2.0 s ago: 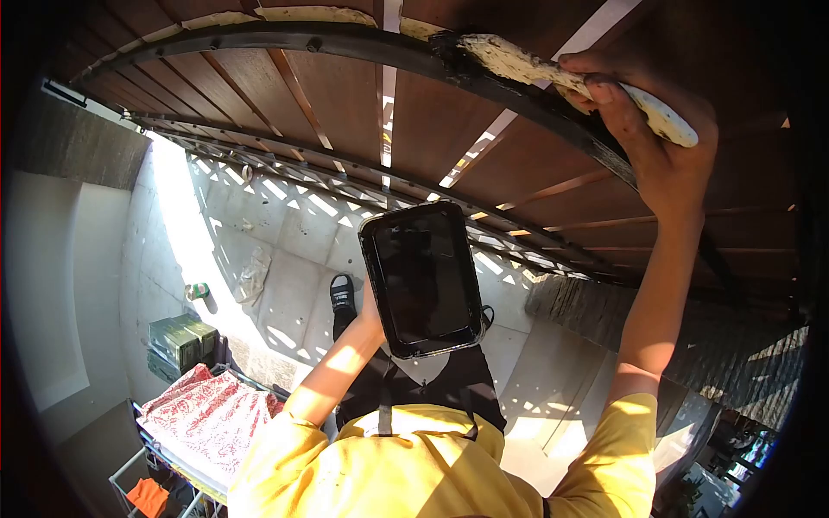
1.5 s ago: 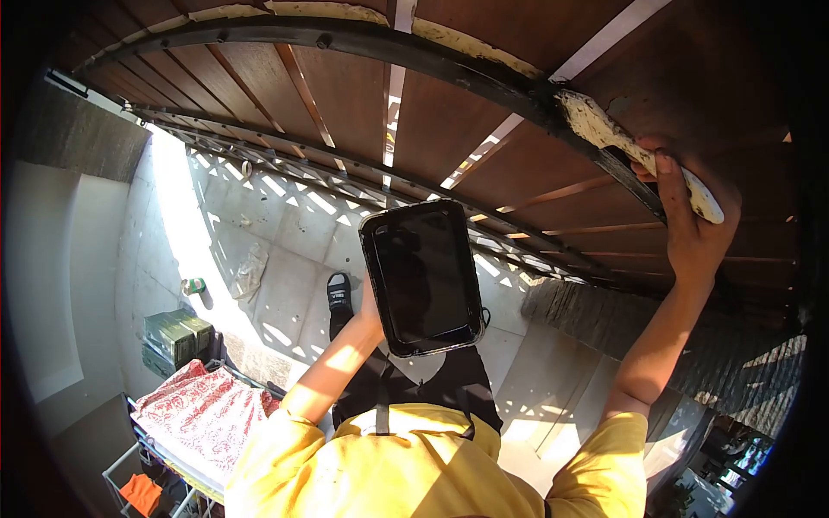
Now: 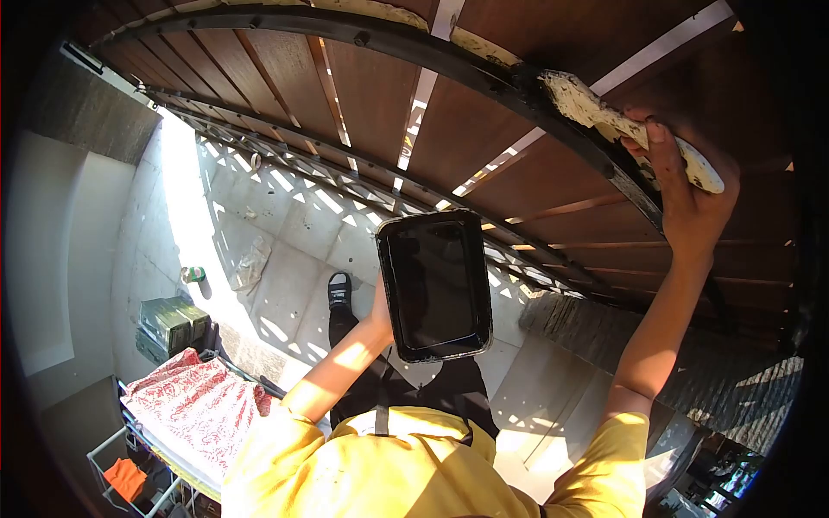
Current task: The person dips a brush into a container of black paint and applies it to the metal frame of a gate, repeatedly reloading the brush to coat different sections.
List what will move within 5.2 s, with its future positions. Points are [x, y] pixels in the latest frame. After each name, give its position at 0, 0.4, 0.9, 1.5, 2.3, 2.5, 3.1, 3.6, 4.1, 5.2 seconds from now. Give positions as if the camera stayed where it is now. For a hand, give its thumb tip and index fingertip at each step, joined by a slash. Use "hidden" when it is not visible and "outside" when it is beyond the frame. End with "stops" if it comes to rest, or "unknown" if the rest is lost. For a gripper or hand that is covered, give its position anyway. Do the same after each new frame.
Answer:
black rectangular paint container: [434, 286] [432, 288] [434, 287] [439, 284] [413, 274] [392, 266] [410, 301] [430, 315] [442, 317] [471, 337]
white-handled paintbrush: [611, 119] [569, 84] [570, 86] [632, 154] [524, 169] [512, 213] [484, 374] [503, 381] [485, 460] [570, 369]
left hand: [396, 251]/[438, 247] [396, 252]/[438, 251] [401, 252]/[442, 250] [401, 250]/[442, 247] [380, 240]/[424, 237] [351, 237]/[392, 234] [369, 269]/[415, 270] [343, 285]/[431, 269] [371, 299]/[438, 292] [400, 298]/[480, 290]
right hand: [644, 126]/[639, 111] [590, 89]/[584, 71] [599, 93]/[588, 72] [666, 171]/[659, 159] [557, 203]/[557, 186] [566, 267]/[557, 236] [524, 400]/[517, 388] [553, 414]/[544, 391] [529, 471]/[520, 453] [637, 375]/[600, 366]

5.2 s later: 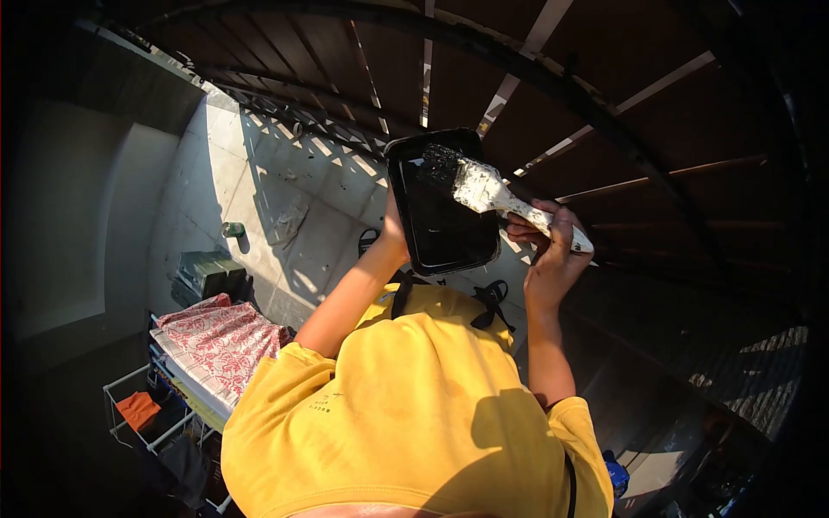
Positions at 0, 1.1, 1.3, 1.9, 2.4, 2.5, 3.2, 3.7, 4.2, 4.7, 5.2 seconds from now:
black rectangular paint container: [442, 201] [409, 135] [402, 135] [457, 136] [473, 125] [473, 124] [475, 122] [477, 125] [473, 126] [480, 129] [480, 129]
white-handled paintbrush: [500, 198] [446, 148] [430, 152] [533, 153] [534, 132] [542, 140] [480, 101] [541, 144] [515, 126] [549, 149] [545, 142]
left hand: [391, 167]/[446, 163] [391, 97]/[428, 117] [385, 96]/[423, 114] [433, 100]/[466, 121] [449, 90]/[482, 105] unknown
right hand: [563, 210]/[532, 206] [474, 186]/[475, 173] [455, 187]/[450, 176] [536, 198]/[548, 181] [540, 164]/[546, 156] [544, 170]/[551, 162] [476, 129]/[488, 122] [528, 173]/[539, 166] [508, 158]/[518, 150] [544, 177]/[550, 170] [542, 171]/[549, 164]

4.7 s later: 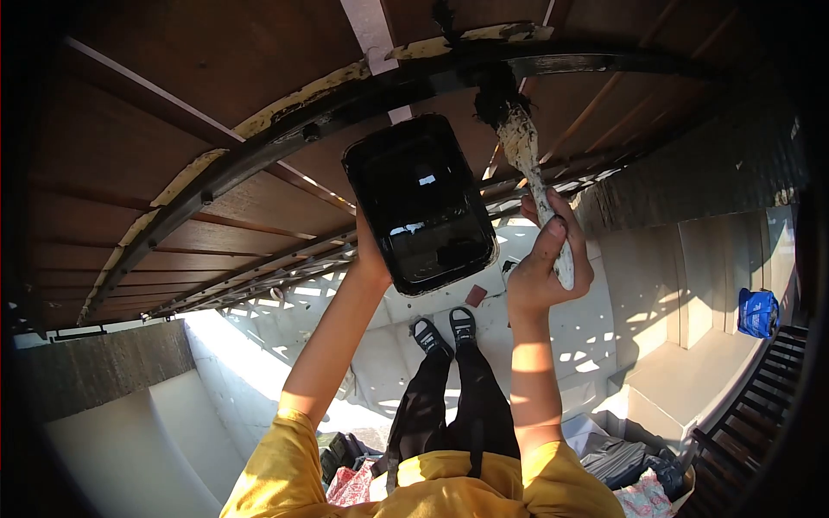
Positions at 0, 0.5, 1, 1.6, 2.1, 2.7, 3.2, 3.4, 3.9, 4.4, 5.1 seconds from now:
black rectangular paint container: [420, 205] [420, 203] [424, 200] [424, 199] [433, 203] [427, 217] [389, 228] [369, 234] [411, 217] [471, 183] [469, 180]
white-handled paintbrush: [530, 168] [517, 166] [509, 170] [512, 187] [519, 179] [496, 260] [439, 205] [379, 212] [432, 243] [548, 188] [555, 179]
left hand: [363, 182]/[413, 171] [363, 181]/[412, 171] [372, 176]/[424, 164] [372, 173]/[426, 161] [395, 174]/[436, 161] [362, 184]/[430, 177] [336, 200]/[388, 187] [312, 209]/[372, 191] [352, 185]/[420, 175] [428, 152]/[475, 154] [415, 146]/[471, 144]
right hand: [559, 220]/[552, 193] [551, 215]/[547, 189] [533, 216]/[537, 195] [537, 236]/[539, 219] [546, 224]/[545, 209] [536, 275]/[530, 263] [475, 252]/[477, 221] [408, 257]/[408, 227] [472, 313]/[474, 272] [583, 230]/[572, 202] [593, 223]/[575, 194]

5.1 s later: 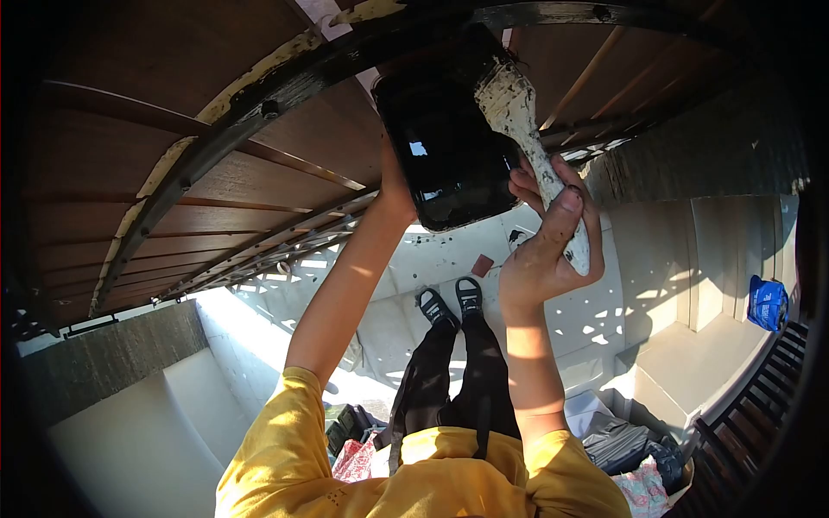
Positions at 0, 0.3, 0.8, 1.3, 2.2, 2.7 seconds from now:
black rectangular paint container: [447, 145] [447, 140] [447, 139] [443, 140] [436, 143] [418, 193]
white-handled paintbrush: [528, 139] [467, 161] [468, 147] [495, 135] [468, 157] [474, 208]
right hand: [575, 192]/[557, 157] [493, 212]/[494, 188] [504, 197]/[498, 168] [515, 178]/[519, 157] [502, 205]/[506, 184] [544, 202]/[509, 199]

